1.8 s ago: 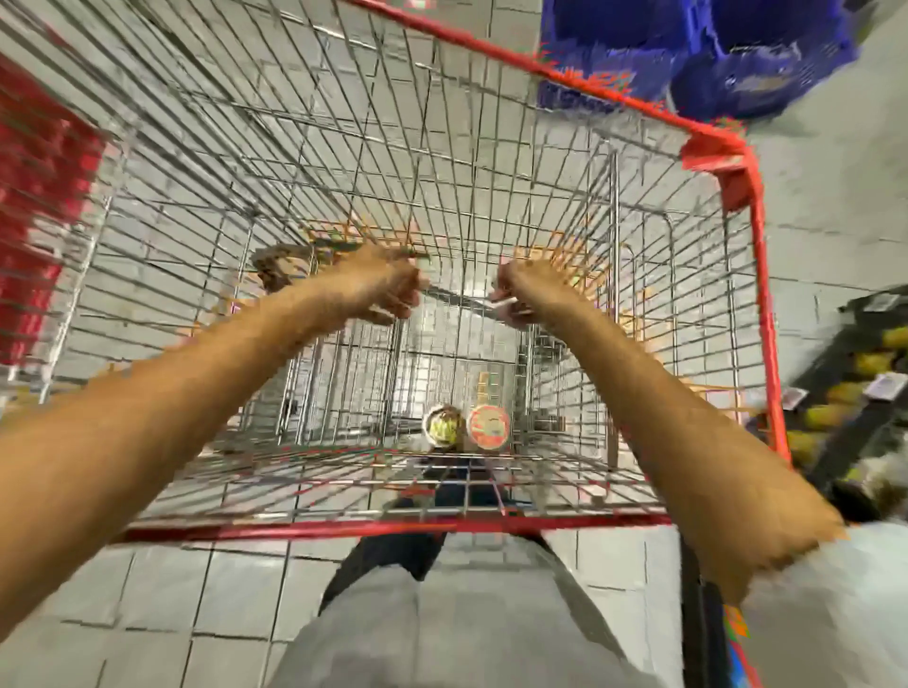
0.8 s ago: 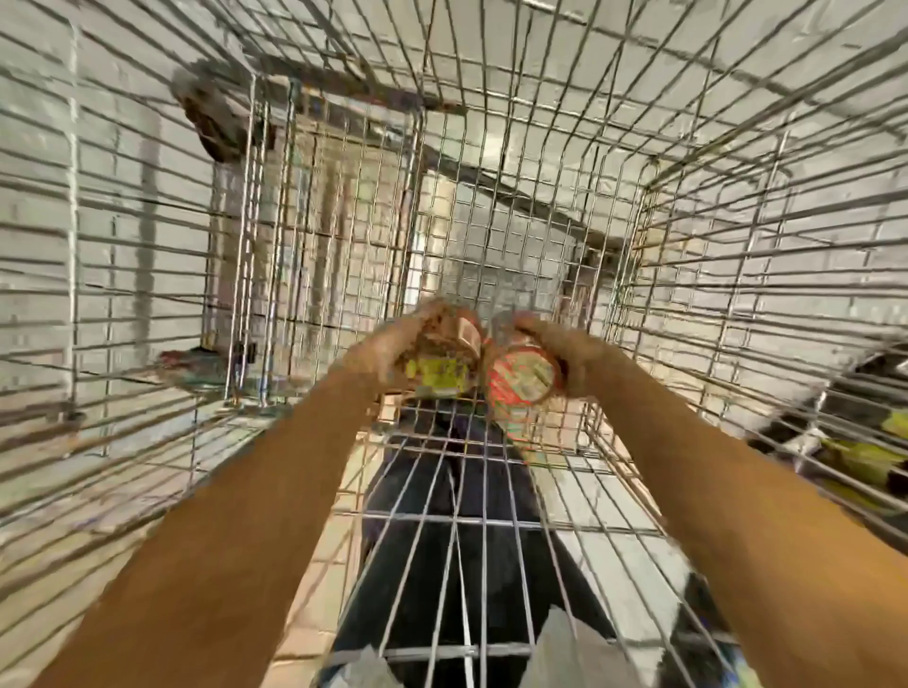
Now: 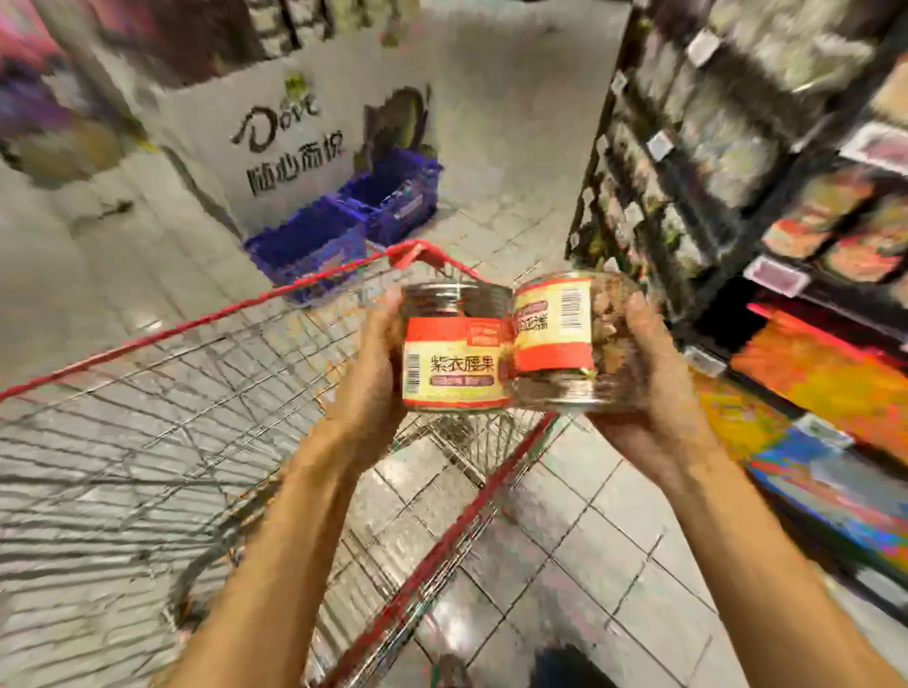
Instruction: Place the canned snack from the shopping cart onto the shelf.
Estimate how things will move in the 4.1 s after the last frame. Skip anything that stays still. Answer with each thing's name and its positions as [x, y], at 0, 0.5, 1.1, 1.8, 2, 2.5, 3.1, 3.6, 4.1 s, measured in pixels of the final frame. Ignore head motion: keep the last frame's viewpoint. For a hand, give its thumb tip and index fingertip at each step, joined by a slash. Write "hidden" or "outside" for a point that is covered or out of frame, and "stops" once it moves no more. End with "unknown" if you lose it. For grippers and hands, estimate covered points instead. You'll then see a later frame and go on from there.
cashew jar with red and yellow label: [455, 345] outside outside outside outside outside outside stops
cashew jar with red and yellow label: [575, 342] outside outside outside outside outside outside outside outside
left hand: [423, 295]/[489, 317] outside outside outside outside outside outside outside outside
right hand: [645, 309]/[583, 306] outside outside outside outside outside outside outside outside

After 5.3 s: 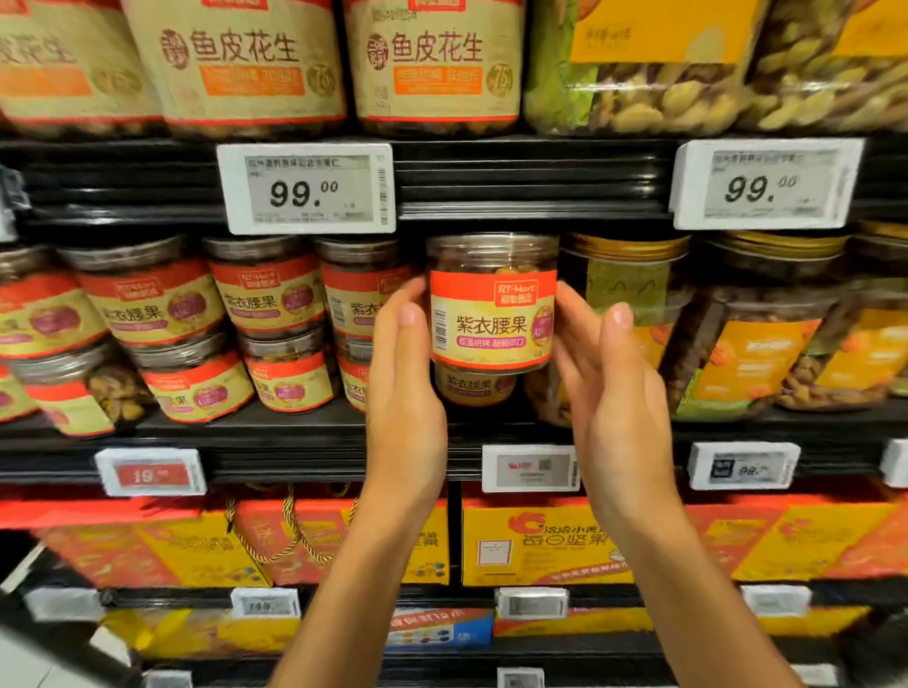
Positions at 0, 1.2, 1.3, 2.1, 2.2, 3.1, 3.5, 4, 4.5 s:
cashew jar with red and yellow label: [475, 383] [475, 383] [475, 383] [475, 383] [475, 383] [482, 357] [479, 377] [473, 401] [477, 386]
cashew jar with red and yellow label: [492, 301] [480, 281] [480, 281] [473, 294] [470, 300] [475, 292] [476, 308] [468, 311] [478, 298]
left hand: [406, 305]/[434, 271] [417, 384]/[410, 343] [408, 421]/[399, 379] [460, 405]/[438, 357] [461, 404]/[436, 357] [515, 377]/[437, 349] [523, 379]/[426, 361] [513, 413]/[419, 379] [442, 422]/[416, 356]
right hand: [607, 316]/[556, 276] [540, 357]/[510, 333] [539, 369]/[518, 354] [521, 291]/[490, 288] [504, 268]/[481, 225] [442, 241]/[477, 290] [452, 235]/[511, 310] [436, 266]/[499, 326] [555, 378]/[518, 352]

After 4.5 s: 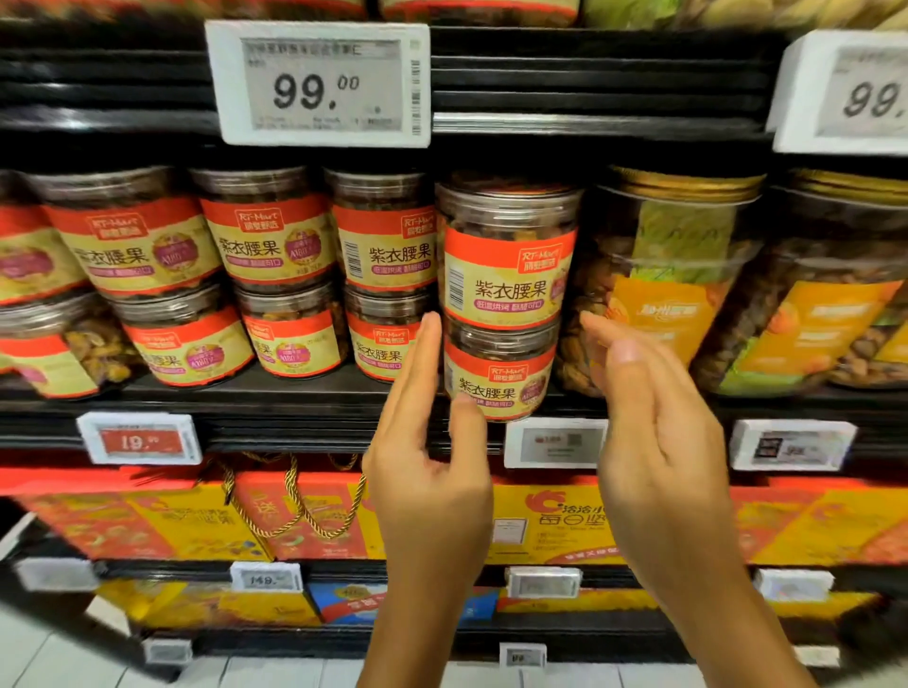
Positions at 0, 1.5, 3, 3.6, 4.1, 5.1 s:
cashew jar with red and yellow label: [386, 231] [389, 243] [418, 257] stops
cashew jar with red and yellow label: [386, 332] [391, 353] [414, 356] stops
cashew jar with red and yellow label: [267, 227] [267, 227] [272, 238] [297, 253] stops
cashew jar with red and yellow label: [294, 328] [294, 328] [295, 346] [319, 355] stops
cashew jar with red and yellow label: [130, 231] [130, 231] [130, 231] [146, 237] [173, 248] [173, 248]
cashew jar with red and yellow label: [189, 336] [189, 336] [189, 336] [189, 343] [207, 340] [207, 340]
cashew jar with red and yellow label: [64, 346] [64, 346] [64, 346] [64, 346] [51, 346] [43, 345]
left hand: [469, 389]/[441, 311] [332, 396]/[317, 323] [246, 395]/[228, 316] [135, 378]/[122, 308] outside outside
right hand: [613, 336]/[562, 309] [463, 347]/[431, 323] [311, 333]/[299, 308] [158, 328]/[199, 306] [42, 363]/[23, 350] [28, 332]/[81, 320]

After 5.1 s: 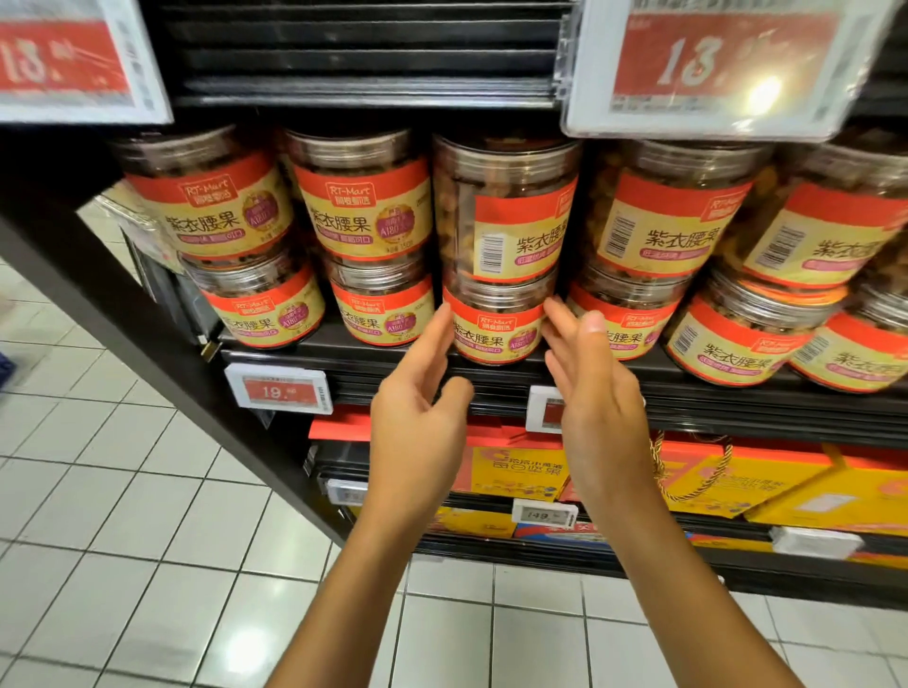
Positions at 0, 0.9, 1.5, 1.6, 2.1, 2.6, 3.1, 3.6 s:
cashew jar with red and yellow label: [360, 196] [360, 196] [360, 196] [372, 190] [345, 196] [343, 196] [325, 192] [325, 192]
cashew jar with red and yellow label: [382, 298] [382, 298] [382, 298] [381, 299] [334, 299] stops
cashew jar with red and yellow label: [213, 196] [213, 196] [213, 196] [213, 196] [213, 196] [213, 196] [221, 193] [239, 201]
cashew jar with red and yellow label: [263, 298] [263, 298] [263, 298] [263, 298] [263, 298] [263, 298] [273, 299] [288, 306]
left hand: [457, 388]/[450, 299] [450, 308]/[443, 234] [339, 351]/[325, 275] [345, 351]/[334, 274] [307, 315]/[273, 212] [321, 310]/[293, 214] [232, 337]/[203, 251] [249, 340]/[224, 254]
right hand: [584, 321]/[540, 294] [602, 255]/[556, 230] [420, 306]/[420, 268] [411, 301]/[413, 273] [416, 226]/[378, 213] [400, 268]/[378, 221] [259, 236]/[256, 223] [285, 235]/[223, 257]

